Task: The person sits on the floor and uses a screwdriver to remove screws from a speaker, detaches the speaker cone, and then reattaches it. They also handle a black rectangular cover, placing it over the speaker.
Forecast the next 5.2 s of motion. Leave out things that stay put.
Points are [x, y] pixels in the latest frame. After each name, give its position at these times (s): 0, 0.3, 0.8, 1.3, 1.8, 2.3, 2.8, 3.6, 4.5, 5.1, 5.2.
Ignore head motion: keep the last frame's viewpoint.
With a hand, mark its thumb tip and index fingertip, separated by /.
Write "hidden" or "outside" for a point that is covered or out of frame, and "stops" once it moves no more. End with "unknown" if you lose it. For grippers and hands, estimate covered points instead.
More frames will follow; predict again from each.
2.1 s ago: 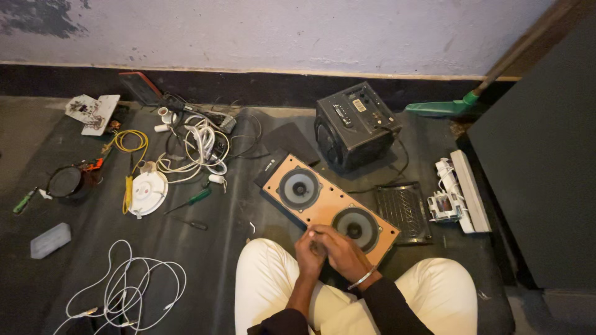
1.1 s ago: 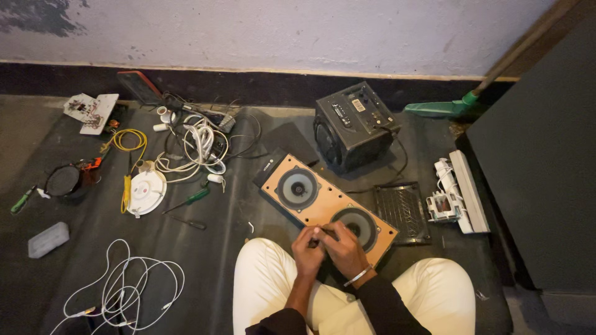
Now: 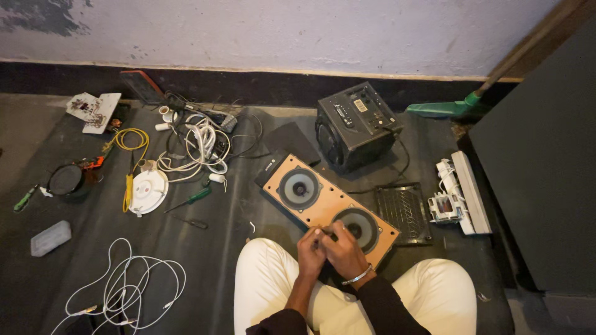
right hand: [323, 241]/[320, 231] [328, 244]/[317, 231] [321, 241]/[315, 227] [327, 243]/[318, 228] [329, 246]/[315, 231] [322, 243]/[316, 230] [329, 243]/[317, 232] [321, 242]/[317, 228] [327, 243]/[320, 231] [330, 236]/[328, 227] [338, 233]/[338, 223]

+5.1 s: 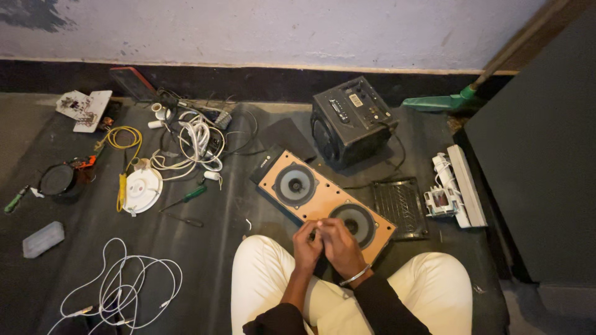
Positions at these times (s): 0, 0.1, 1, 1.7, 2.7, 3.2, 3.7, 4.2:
green-handled screwdriver: hidden hidden hidden [360, 227] [358, 227] [358, 227] [382, 216] [404, 203]
left hand: [319, 230]/[320, 223] [323, 228]/[323, 221] [329, 232]/[319, 225] [330, 233]/[320, 224] [326, 244]/[342, 226] [329, 243]/[342, 225] [332, 236]/[334, 221] [334, 236]/[334, 223]
right hand: [324, 233]/[322, 223] [332, 230]/[331, 220] [345, 244]/[356, 211] [354, 225]/[357, 219] [350, 231]/[352, 220] [351, 231]/[353, 220] [371, 215]/[375, 206] [396, 200]/[400, 193]

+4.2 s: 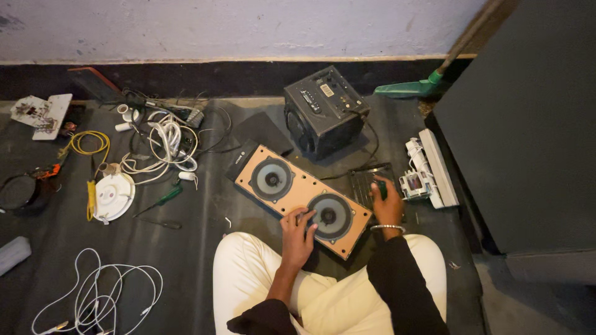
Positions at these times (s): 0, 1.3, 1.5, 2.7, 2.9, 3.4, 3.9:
black rectangular speaker cover: [372, 187] [375, 186] [375, 185] [394, 178] [389, 173] [349, 190] [327, 213]
green-handled screwdriver: [381, 188] hidden hidden [376, 188] [383, 185] [390, 188] [378, 201]
left hand: [315, 226]/[314, 213] [315, 228]/[316, 212] [315, 228]/[316, 213] [314, 227]/[315, 214] [314, 226]/[315, 213] [312, 222]/[305, 207] [297, 214]/[293, 209]
right hand: [373, 186]/[377, 179] [360, 204]/[368, 194] [360, 205]/[367, 193] [371, 195]/[379, 183] [376, 188]/[380, 175] [365, 194]/[366, 177] [359, 203]/[364, 190]

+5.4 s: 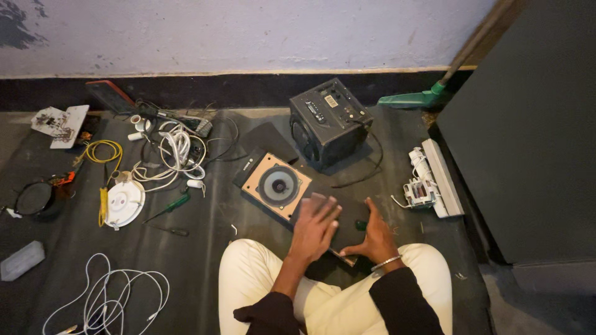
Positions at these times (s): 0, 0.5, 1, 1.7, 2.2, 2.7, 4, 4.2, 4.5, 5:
black rectangular speaker cover: [341, 221] [335, 219] [333, 219] [336, 222] [331, 222] [330, 223] [329, 222] [325, 214] [326, 216] [330, 224]
left hand: [336, 223]/[339, 206] [320, 201]/[313, 180] [306, 192]/[299, 176] [309, 195]/[302, 178] [305, 220]/[296, 202] [296, 227]/[289, 215] [298, 222]/[288, 215] [293, 222]/[282, 212] [300, 226]/[287, 212] [302, 228]/[292, 216]
right hand: [341, 254]/[370, 197] [339, 253]/[367, 198] [340, 253]/[368, 196] [343, 252]/[374, 194] [343, 251]/[369, 195] [347, 255]/[361, 203] [342, 247]/[360, 201] [343, 242]/[357, 200] [352, 228]/[366, 196] [353, 246]/[365, 201]

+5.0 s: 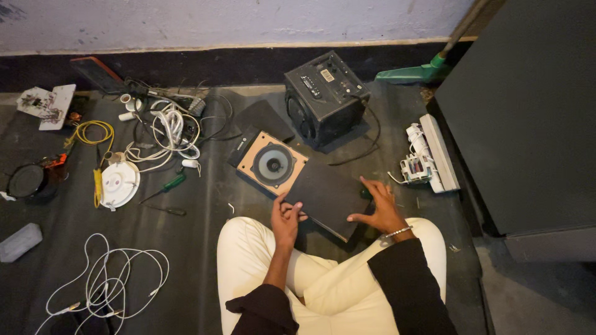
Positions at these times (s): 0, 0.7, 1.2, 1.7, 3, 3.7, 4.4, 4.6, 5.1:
left hand: [299, 205]/[288, 193] [301, 205]/[290, 193] [311, 211]/[291, 193] [310, 209]/[288, 191] [314, 212]/[285, 193] [316, 213]/[286, 192] [313, 214]/[288, 198] [315, 215]/[287, 197] [319, 213]/[291, 190]
right hand: [349, 221]/[361, 177] [351, 230]/[360, 182] [352, 231]/[360, 182] [357, 237]/[356, 185] [352, 231]/[357, 182] [353, 233]/[360, 183] stops

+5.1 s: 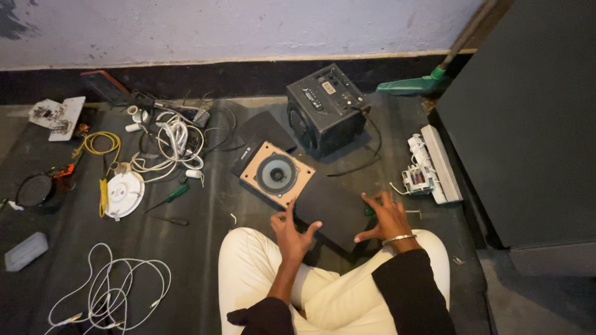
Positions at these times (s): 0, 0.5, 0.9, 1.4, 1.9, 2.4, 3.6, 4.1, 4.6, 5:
black rectangular speaker cover: [333, 213] [337, 212] [327, 209] [325, 210] [323, 209] [322, 208] [322, 208] [320, 207] [321, 206] [327, 210]
green-handled screwdriver: [370, 211] [371, 201] [396, 190] [387, 201] [378, 195] [378, 194] [366, 199] [361, 199] stops
left hand: [320, 224]/[293, 200] [346, 211]/[331, 188] [367, 212]/[366, 195] [374, 215]/[363, 193] [371, 218]/[364, 198] [374, 219]/[368, 203] [367, 233]/[361, 204] [364, 229]/[361, 214] [344, 221]/[342, 211] [283, 206]/[283, 213]
right hand: [358, 244]/[362, 194] [361, 205]/[364, 189] [400, 187]/[397, 178] [388, 191]/[377, 183] [367, 199]/[372, 191] [387, 187]/[380, 186] [359, 199]/[366, 186] [356, 199]/[367, 193] stops

